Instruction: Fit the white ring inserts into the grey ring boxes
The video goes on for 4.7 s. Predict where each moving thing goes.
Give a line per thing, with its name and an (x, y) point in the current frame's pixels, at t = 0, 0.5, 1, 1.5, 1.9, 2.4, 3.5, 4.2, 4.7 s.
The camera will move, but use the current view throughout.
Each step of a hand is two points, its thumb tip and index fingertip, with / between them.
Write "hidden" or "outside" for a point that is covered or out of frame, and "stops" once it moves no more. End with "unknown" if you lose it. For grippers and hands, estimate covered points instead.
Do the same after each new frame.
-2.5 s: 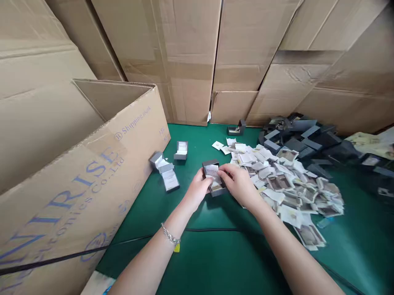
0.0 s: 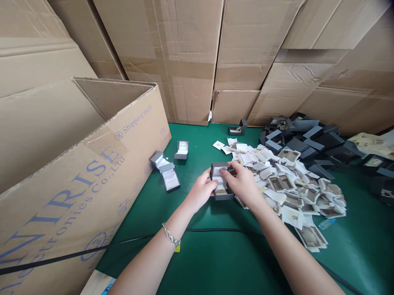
grey ring box: (222, 181) (215, 182) (217, 185) (218, 174) (220, 172) (223, 173) (223, 173) (216, 167) (217, 169)
left hand: (218, 181)/(219, 168) (214, 173)/(217, 171) (208, 165)/(219, 175) (216, 172)/(214, 163) (221, 178)/(217, 163) (224, 184)/(220, 165) (225, 183)/(221, 164) (219, 178)/(215, 161) (220, 179)/(218, 162)
right hand: (223, 169)/(223, 171) (221, 174)/(219, 180) (220, 174)/(224, 168) (219, 168)/(212, 164) (220, 170)/(214, 165) (222, 168)/(219, 169) unknown

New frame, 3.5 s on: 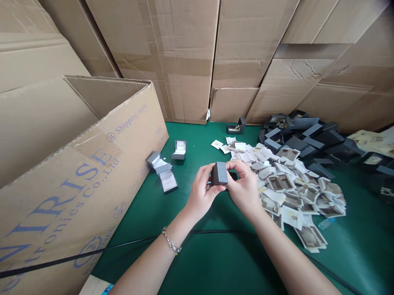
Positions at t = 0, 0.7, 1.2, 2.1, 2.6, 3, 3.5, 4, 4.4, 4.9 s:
grey ring box: (220, 175) (213, 170) (214, 172) (214, 192) (216, 190) (203, 172) (208, 181) (208, 183) (215, 187) (215, 187)
white lid liner: hidden hidden hidden (214, 178) (213, 180) (198, 164) hidden hidden hidden hidden
white ring insert: hidden hidden hidden (243, 202) (243, 202) (243, 202) (245, 196) (230, 174) (221, 174) (215, 177)
left hand: (223, 185)/(219, 165) (217, 180)/(213, 162) (218, 181)/(215, 162) (204, 167)/(214, 163) (207, 169)/(209, 160) (189, 161)/(202, 162) (212, 172)/(201, 162) (209, 175)/(205, 162) (209, 171)/(211, 163) (208, 169)/(219, 168)

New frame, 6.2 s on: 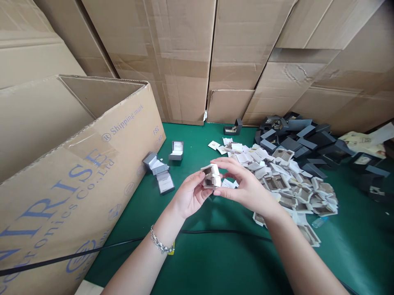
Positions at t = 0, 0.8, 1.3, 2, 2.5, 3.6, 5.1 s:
grey ring box: (210, 192) hidden hidden (211, 180) (210, 171) (219, 165) (217, 166)
white ring insert: (211, 176) (211, 178) (214, 182) (235, 163) (222, 169) (217, 173) (213, 174)
left hand: (204, 172)/(213, 170) (210, 175)/(217, 174) (206, 174)/(215, 177) (221, 189)/(204, 161) (214, 176)/(201, 163) (215, 183)/(201, 154) (219, 187)/(203, 156)
right hand: (214, 190)/(210, 165) (216, 184)/(209, 172) (212, 189)/(207, 171) (231, 170)/(230, 154) (220, 165)/(220, 158) (219, 180)/(212, 172) (217, 170)/(215, 168)

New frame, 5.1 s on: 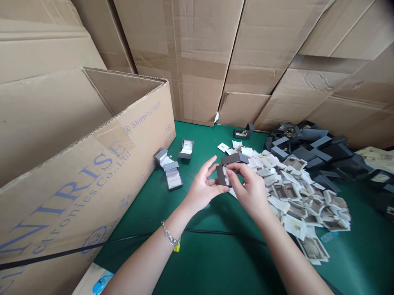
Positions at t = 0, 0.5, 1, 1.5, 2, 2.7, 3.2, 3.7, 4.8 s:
grey ring box: (229, 168) (228, 169) (224, 165) (226, 162) (223, 160) (222, 160) (207, 170) (218, 189) (195, 171)
white lid liner: hidden hidden hidden (229, 156) (224, 154) (223, 156) (206, 165) hidden hidden
white ring insert: (227, 175) (229, 175) (224, 170) (224, 169) (221, 168) (222, 169) (209, 182) (217, 198) (192, 176)
left hand: (229, 188)/(214, 156) (233, 191)/(215, 158) (225, 184)/(213, 158) (225, 182)/(217, 160) (223, 179)/(215, 161) (225, 178)/(216, 166) (211, 168)/(209, 166) (217, 182)/(216, 171) (218, 183)/(222, 182)
right hand: (229, 172)/(227, 170) (230, 176)/(227, 172) (222, 184)/(220, 165) (225, 182)/(227, 174) (225, 179)/(217, 164) (228, 176)/(220, 169) (218, 190)/(205, 180) (223, 182)/(217, 177) (339, 185)/(328, 184)

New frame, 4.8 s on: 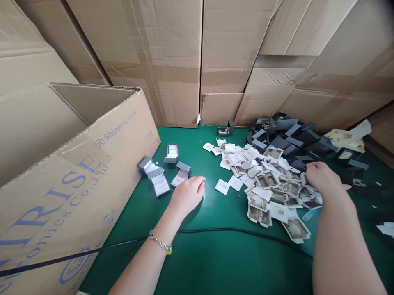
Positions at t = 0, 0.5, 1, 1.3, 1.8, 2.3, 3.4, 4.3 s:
grey ring box: (181, 175) (175, 168) stops
white ring insert: (178, 180) (172, 173) stops
grey ring box: (300, 165) (301, 164) (249, 137) (197, 167) (192, 172) (192, 172) (200, 181) (198, 178)
white lid liner: hidden hidden hidden hidden (235, 159) (233, 161) (206, 184) (201, 175)
left hand: (204, 183)/(208, 181) (195, 178)/(192, 171) (204, 175)/(206, 167) (197, 171)/(200, 167) (195, 174)/(197, 169) (196, 175)/(197, 172) (193, 169)/(214, 180) (206, 180)/(208, 179)
right hand: (313, 168)/(305, 169) (306, 164)/(296, 173) (252, 155)/(243, 159) (194, 191)/(192, 193) (242, 165)/(238, 169) (239, 159)/(233, 157) (216, 183)/(204, 186) (209, 179)/(197, 174)

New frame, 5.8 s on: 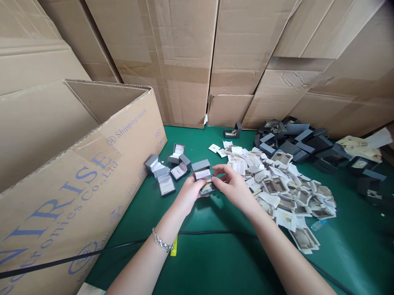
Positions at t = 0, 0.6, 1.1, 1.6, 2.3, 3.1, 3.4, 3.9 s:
grey ring box: (204, 178) (205, 178) (203, 178) (206, 180) (209, 183) (214, 190) (215, 189) (210, 192)
white lid liner: (203, 175) (204, 177) (205, 183) (206, 180) (207, 181) (212, 185) (212, 185) hidden
left hand: (208, 179)/(208, 171) (210, 179)/(208, 171) (212, 180)/(209, 173) (213, 180)/(210, 172) (215, 188)/(216, 177) (217, 195)/(220, 191) (218, 193)/(221, 188) (217, 194)/(216, 190)
right hand: (214, 177)/(213, 171) (211, 181)/(214, 181) (216, 182)/(214, 185) (217, 178)/(214, 180) (216, 178)/(218, 169) (213, 179)/(216, 176) (216, 178)/(216, 171) (222, 183)/(211, 174)

